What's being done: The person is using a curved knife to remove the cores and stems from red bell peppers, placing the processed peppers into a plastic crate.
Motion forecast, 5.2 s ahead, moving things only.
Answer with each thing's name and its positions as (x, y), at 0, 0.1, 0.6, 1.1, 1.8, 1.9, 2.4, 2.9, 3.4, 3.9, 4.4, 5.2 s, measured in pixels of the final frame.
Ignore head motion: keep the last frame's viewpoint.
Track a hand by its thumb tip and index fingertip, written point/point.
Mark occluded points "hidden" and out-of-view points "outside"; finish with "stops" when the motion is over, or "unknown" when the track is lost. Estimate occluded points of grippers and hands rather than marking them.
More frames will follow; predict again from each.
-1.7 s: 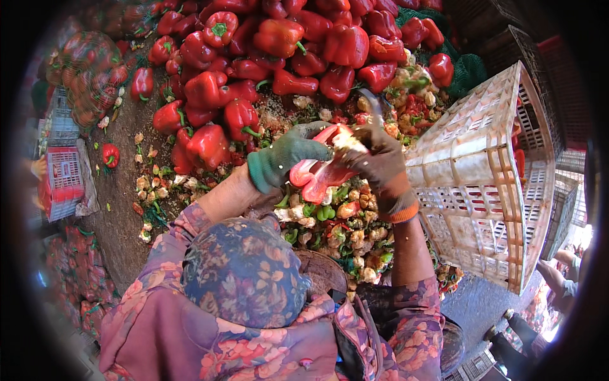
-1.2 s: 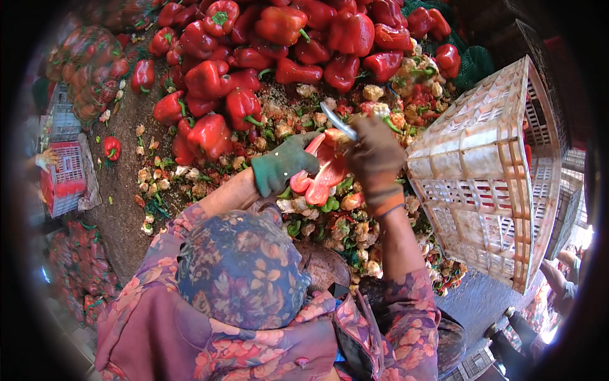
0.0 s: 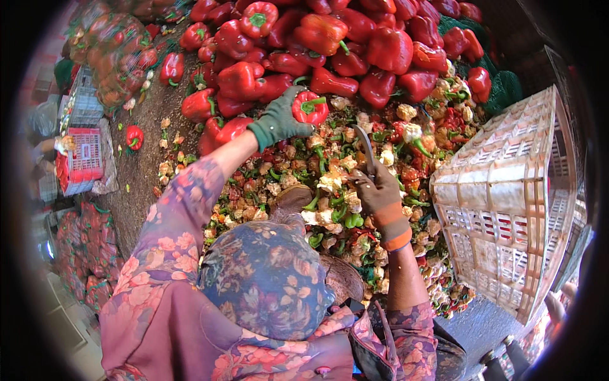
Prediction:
curved knife: (365, 148) (355, 142) (368, 134) (404, 115) (439, 122) (459, 124) (374, 106) (405, 125) (402, 144) (563, 169) (307, 141) (317, 146)
red bell pepper: (309, 109) (323, 119) (350, 132) (371, 137) (358, 138) (361, 125) (364, 151) (359, 162) (333, 147) hidden hidden hidden
red bell pepper: (241, 81) (241, 81) (241, 81) (241, 81) (241, 81) (241, 81) (241, 81) (241, 81) (241, 81) (253, 82) (263, 112) (270, 126)
left hand: (317, 133)/(311, 92) (325, 138)/(321, 94) (359, 142)/(345, 106) (375, 150)/(372, 113) (345, 167)/(373, 96) (353, 121)/(365, 87) (358, 116)/(386, 115) (361, 138)/(372, 139) (319, 118)/(346, 120) (259, 99)/(255, 58) (262, 134)/(271, 88) (265, 145)/(268, 100)
right hand: (357, 174)/(362, 158) (354, 171)/(355, 158) (363, 164)/(365, 152) (370, 150)/(387, 125) (390, 190)/(412, 153) (409, 189)/(429, 160) (384, 161)/(396, 100) (378, 147)/(382, 138) (393, 168)/(397, 147) (549, 168)/(543, 133) (316, 157)/(313, 149) (319, 170)/(319, 158)

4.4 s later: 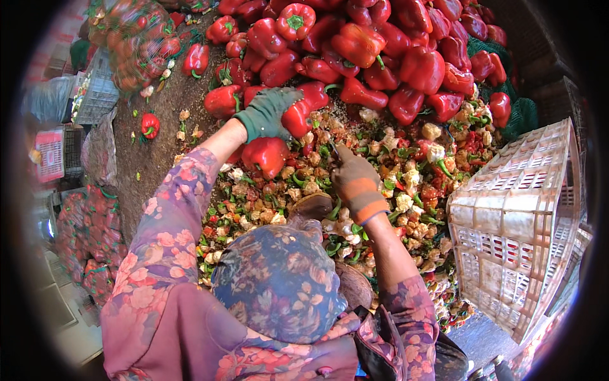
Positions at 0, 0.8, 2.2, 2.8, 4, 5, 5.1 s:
curved knife: (334, 150) (345, 156) (451, 143) (442, 133) (458, 154) hidden hidden
red bell pepper: (294, 115) (301, 131) (367, 194) (410, 153) (405, 178) (420, 156) (424, 167)
left hand: (288, 136)/(302, 91) (292, 148)/(300, 104) (341, 210)/(381, 160) (400, 154)/(389, 100) (395, 162)/(401, 135) (392, 107)/(425, 116) (399, 118)/(432, 129)
right hand: (342, 166)/(339, 157) (344, 180)/(345, 168) (417, 180)/(413, 175) (418, 165)/(423, 133) (425, 183)/(425, 162) unknown

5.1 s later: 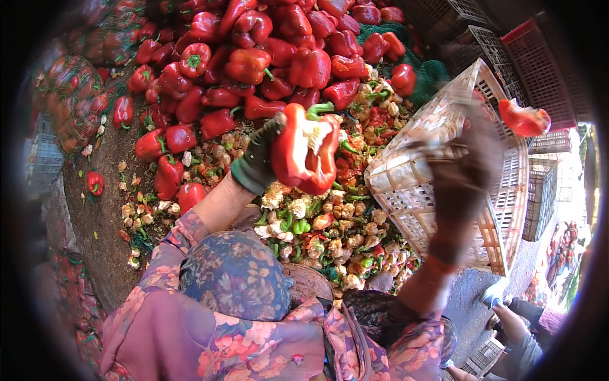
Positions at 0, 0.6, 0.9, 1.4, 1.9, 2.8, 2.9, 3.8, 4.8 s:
curved knife: (536, 141) (343, 128) (350, 118) (319, 129) (293, 140) (332, 145) (333, 141) (382, 140) hidden
red bell pepper: (305, 148) (293, 191) (293, 208) (437, 128) hidden hidden hidden hidden hidden
red bell pepper: (192, 197) (192, 197) (192, 197) (194, 202) (261, 164) (311, 131) (306, 128) (290, 129) (308, 185)
left hand: (278, 116)/(318, 116) (291, 165)/(313, 169) (284, 176)/(304, 179) (210, 188)/(181, 165) (245, 147)/(252, 153) (317, 157)/(295, 107) (316, 152)/(290, 105) (272, 105)/(289, 116) (300, 161)/(324, 164)
right hand: (426, 134)/(455, 91) (313, 169)/(318, 142) (337, 148)/(341, 125) (416, 178)/(393, 152) (288, 153)/(283, 143) (324, 163)/(323, 159) (322, 166)/(325, 165) (337, 182)/(356, 138) (341, 142)/(346, 123)

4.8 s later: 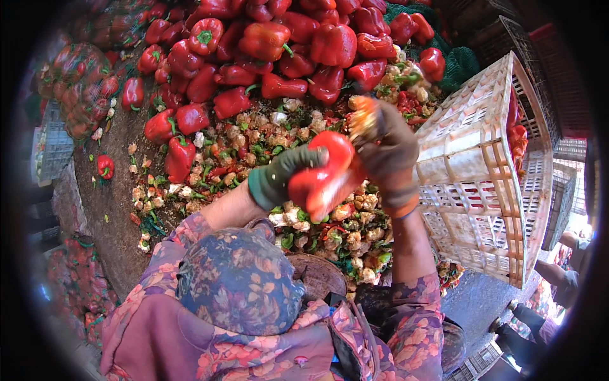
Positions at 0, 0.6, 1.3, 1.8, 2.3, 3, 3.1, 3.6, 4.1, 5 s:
curved knife: hidden hidden (264, 137) (341, 106) (370, 138) (578, 184) hidden (391, 101) (397, 130) (388, 132)
red bell pepper: (326, 175) (492, 129) hidden hidden hidden hidden hidden hidden hidden hidden
red bell pepper: (179, 159) (179, 159) (227, 135) (294, 141) (307, 139) (297, 102) (320, 119) (318, 162) (306, 150) hidden
left hand: (318, 147)/(344, 150) (219, 138)/(194, 114) (237, 152)/(221, 109) (294, 151)/(294, 96) (292, 101)/(324, 107) (282, 76)/(284, 69) (300, 88)/(303, 76) (310, 135)/(314, 119) (313, 110)/(321, 92) (349, 128)/(344, 127)
right hand: (365, 126)/(370, 105) (467, 165)/(438, 133) (269, 160)/(272, 159) (303, 154)/(315, 115) (324, 173)/(331, 148) (550, 174)/(575, 157) (526, 154)/(558, 128) (356, 121)/(364, 103) (371, 140)/(369, 144) (381, 140)/(365, 139)

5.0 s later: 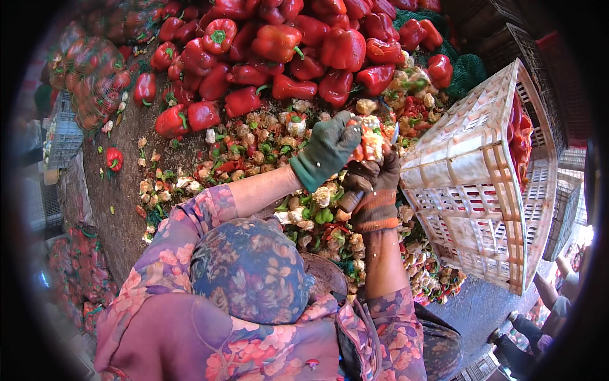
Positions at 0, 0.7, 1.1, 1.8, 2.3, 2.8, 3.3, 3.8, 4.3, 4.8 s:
curved knife: (394, 136) (400, 133) (403, 117) (342, 128) (353, 139) (373, 124) (382, 124) (386, 134) (398, 135) hidden
red bell pepper: (243, 101) (243, 101) (243, 101) (308, 140) (323, 141) (318, 137) (349, 139) (344, 155) (326, 148) (321, 130)
left hand: (356, 131)/(351, 130) (407, 158)/(408, 152) (335, 60)/(329, 46) (309, 179)/(311, 117) (333, 152)/(322, 98) (323, 129)/(325, 91) (349, 139)/(341, 102) (352, 146)/(348, 120) (318, 103)/(351, 110) (320, 97)/(334, 101)
right hand: (387, 143)/(371, 142) (384, 145)/(379, 143) (379, 146)/(379, 134) (340, 144)/(326, 136) (349, 163)/(346, 166) (344, 162)/(345, 139) (338, 155)/(360, 129) (341, 159)/(353, 140) (352, 164)/(353, 150) (545, 167)/(569, 163)

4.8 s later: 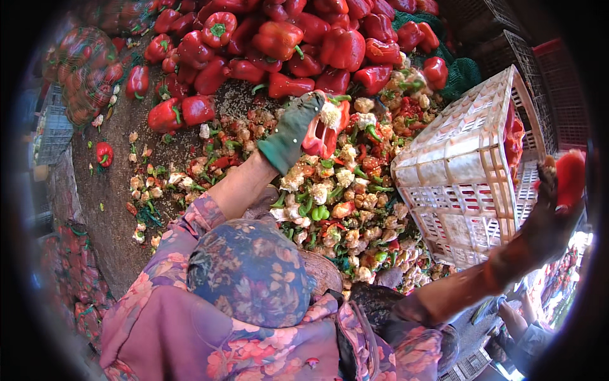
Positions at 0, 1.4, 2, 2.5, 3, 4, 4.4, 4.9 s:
curved knife: hidden hidden (388, 135) (380, 120) (396, 133) (307, 151) (287, 147) (308, 140)
red bell pepper: (324, 127) (360, 128) hidden hidden hidden hidden hidden hidden
red bell pepper: (198, 110) (198, 110) (198, 110) (198, 110) (198, 110) (230, 129) (260, 131) (302, 135)
left hand: (321, 93)/(334, 98) (360, 97)/(377, 99) (355, 153)/(353, 155) (355, 148)/(349, 144) (243, 104)/(230, 79) (235, 143)/(232, 112) (263, 144)/(246, 106) (300, 150)/(289, 111)
right hand: (539, 170)/(562, 167) (370, 139)/(359, 139) (359, 152)/(360, 139) (367, 153)/(367, 138) (375, 158)/(368, 151) (302, 173)/(296, 167) (295, 170)/(294, 158) (307, 164)/(310, 158)

